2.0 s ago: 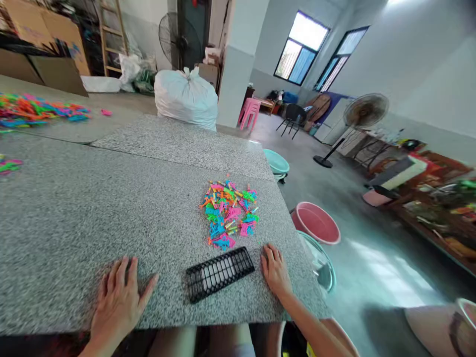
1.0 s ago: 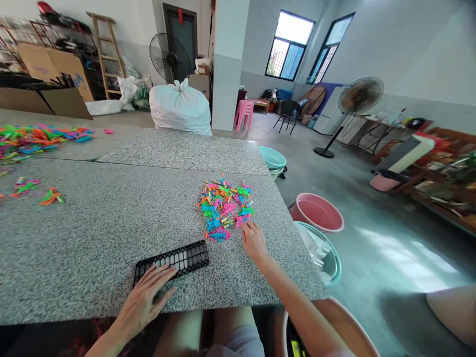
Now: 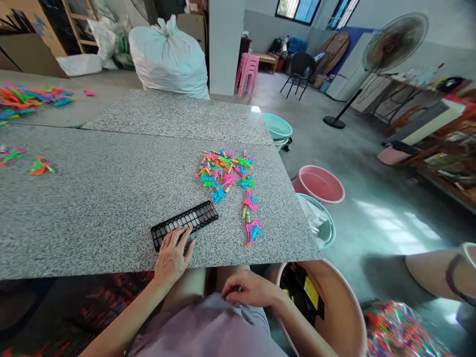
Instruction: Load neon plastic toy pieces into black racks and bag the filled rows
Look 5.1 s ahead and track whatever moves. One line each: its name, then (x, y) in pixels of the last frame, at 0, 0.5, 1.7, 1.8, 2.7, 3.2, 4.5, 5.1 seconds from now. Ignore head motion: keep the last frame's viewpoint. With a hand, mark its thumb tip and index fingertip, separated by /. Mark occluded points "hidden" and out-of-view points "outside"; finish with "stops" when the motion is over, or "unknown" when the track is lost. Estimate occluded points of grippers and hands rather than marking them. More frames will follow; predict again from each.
black plastic rack: (184, 224) (208, 219) (221, 219) (216, 221) (214, 225) (214, 225) (218, 225) (209, 226)
pink and blue toy pieces: (253, 233) (250, 232) (184, 222) (181, 224) (172, 229) stops
pink and blue toy pieces: (251, 203) (251, 203) (251, 203) (251, 203) (203, 212) (178, 218) stops
blue toy pieces: (217, 195) (217, 195) (217, 195) (217, 195) (217, 195) (217, 195) (184, 229) (183, 228)
left hand: (193, 241)/(193, 226) (209, 244)/(210, 227) (216, 254)/(222, 233) (217, 252)/(219, 230) (219, 252)/(216, 232) (220, 253)/(216, 236) (215, 255)/(218, 242) (216, 249)/(215, 229)
right hand: (227, 294)/(221, 298) (251, 221)/(245, 225) (183, 237)/(186, 231) (187, 236)/(188, 227) (195, 219)/(199, 215) (182, 223)/(178, 215) (184, 239)/(187, 238) (252, 176)/(247, 179)

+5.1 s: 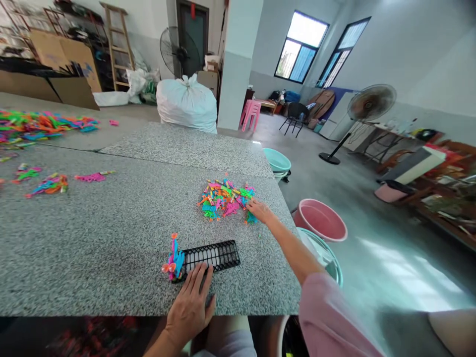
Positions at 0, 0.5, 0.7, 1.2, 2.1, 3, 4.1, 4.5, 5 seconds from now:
black plastic rack: (206, 260) (207, 258) (209, 260) (208, 257) (206, 256) (206, 260) (202, 259) (195, 255) (193, 255)
green and blue toy pieces: (251, 216) (200, 245) (189, 247) (185, 250) (177, 257) (177, 266) (172, 255) (166, 258) (163, 257)
left hand: (211, 291)/(213, 266) (212, 294)/(212, 268) (212, 295)/(212, 270) (213, 295)/(213, 272) (164, 252)/(187, 248) (178, 253)/(178, 255) (172, 284)/(177, 267) (170, 282)/(175, 265) (166, 284)/(176, 258)
right hand: (254, 208)/(249, 211) (189, 250)/(189, 248) (185, 253)/(180, 251) unknown

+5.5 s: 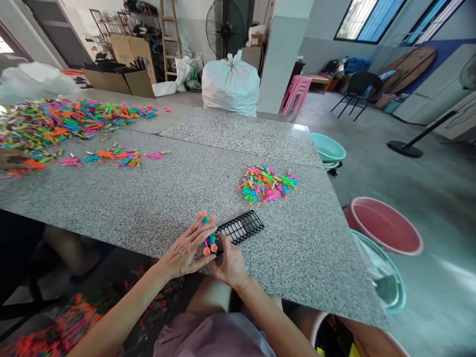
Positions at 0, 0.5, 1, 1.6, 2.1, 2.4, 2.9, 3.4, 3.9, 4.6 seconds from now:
black plastic rack: (235, 231) (235, 235) (234, 238) (233, 239) (234, 239) (227, 240) (234, 239) stops
green and blue toy pieces: (251, 196) (251, 196) (251, 196) (245, 195) (242, 199) (246, 210) (219, 246) (208, 245) hidden hidden
left hand: (212, 253)/(218, 229) (212, 251)/(217, 229) (212, 249)/(214, 242) (210, 248)/(213, 242) (209, 250)/(213, 242) (210, 251)/(215, 240) (208, 251)/(218, 229) (212, 249)/(216, 241) stops
right hand: (213, 259)/(213, 237) (211, 261)/(208, 239) (263, 197)/(261, 192) (250, 196)/(245, 197) (249, 198)/(244, 198) (236, 223)/(232, 222) (216, 254)/(215, 251) (218, 247)/(215, 240) (260, 194)/(254, 187) (274, 179)/(273, 180)

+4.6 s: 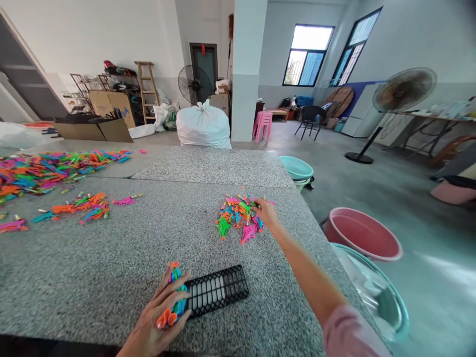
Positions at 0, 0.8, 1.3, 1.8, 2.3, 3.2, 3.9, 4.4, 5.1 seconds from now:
green and pink toy pieces: (257, 206) (192, 270) (196, 270) (181, 282) (183, 278) hidden hidden hidden hidden
pink toy pieces: (248, 233) (248, 233) (248, 233) (248, 233) (250, 237) (189, 306) (177, 308) (190, 309) hidden
pink and blue toy pieces: hidden (258, 225) (258, 225) (258, 225) (258, 225) (258, 225) (258, 225) (258, 224) (246, 248)
left hand: (182, 310)/(187, 302) (185, 311)/(193, 292) (186, 309)/(191, 281) (184, 304)/(193, 282) (183, 304)/(191, 285) (184, 309)/(191, 278) (182, 308)/(191, 275) (189, 302)/(191, 284) (188, 306)/(188, 291)
right hand: (251, 210)/(250, 211) (189, 281)/(188, 275) (192, 278)/(190, 275) (181, 275)/(178, 273) (251, 227)/(243, 222) (193, 307)/(194, 302) (193, 308)/(193, 301) (236, 251)/(231, 246) (254, 238)/(247, 241)

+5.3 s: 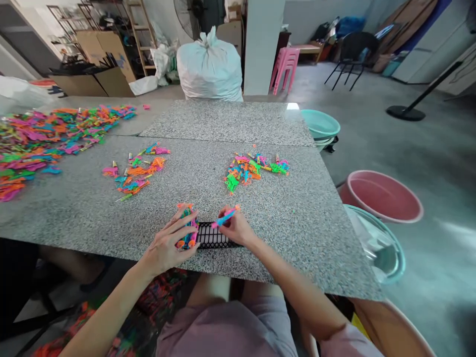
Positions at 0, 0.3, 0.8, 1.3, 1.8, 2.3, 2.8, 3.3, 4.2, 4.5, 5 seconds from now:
pink and blue toy pieces: (225, 218) (218, 219) (199, 221) hidden hidden hidden hidden hidden hidden hidden hidden
green toy pieces: (231, 182) (231, 182) (231, 182) (223, 204) (218, 216) (202, 233) (201, 231) (198, 234) (206, 235) stops
orange and blue toy pieces: hidden hidden hidden hidden hidden hidden hidden (239, 203) (233, 273) (235, 286) (234, 314)
left hand: (195, 241)/(198, 235) (195, 241)/(199, 234) (195, 239)/(202, 233) (195, 241)/(201, 231) (197, 241)/(199, 234) (195, 242)/(201, 233) (201, 242)/(205, 230) (201, 243)/(205, 230) (234, 287)/(235, 287) (235, 304)/(238, 301) (227, 322)/(238, 305)
right hand: (224, 224)/(221, 223) (209, 225)/(208, 223) (198, 222)/(197, 222) (234, 205)/(227, 198) (208, 237)/(210, 233) (205, 243)/(205, 242) (240, 189)/(237, 181) (245, 192)/(240, 197) (224, 275)/(236, 276) (227, 293)/(233, 300) (235, 324)/(235, 319)

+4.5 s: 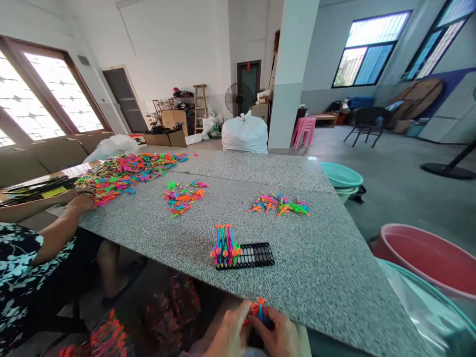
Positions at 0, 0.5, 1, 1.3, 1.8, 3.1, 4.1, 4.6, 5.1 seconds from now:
orange and blue toy pieces: (257, 310) (256, 334) (250, 320) (263, 281) (239, 238) (235, 233) hidden hidden hidden
orange toy pieces: hidden (258, 207) (258, 207) (258, 207) (258, 207) hidden (237, 257) (236, 248) hidden
left hand: (257, 328)/(260, 326) (249, 346)/(260, 330) (262, 333)/(258, 325) (270, 292)/(266, 268) (234, 255)/(236, 249) (233, 252)/(238, 250) (230, 253)/(240, 243) (236, 253)/(238, 249) (235, 256)/(241, 252)
right hand: (250, 316)/(254, 328) (259, 332)/(258, 338) (261, 322)/(264, 325) (260, 296)/(261, 292) (233, 244)/(233, 239) unknown

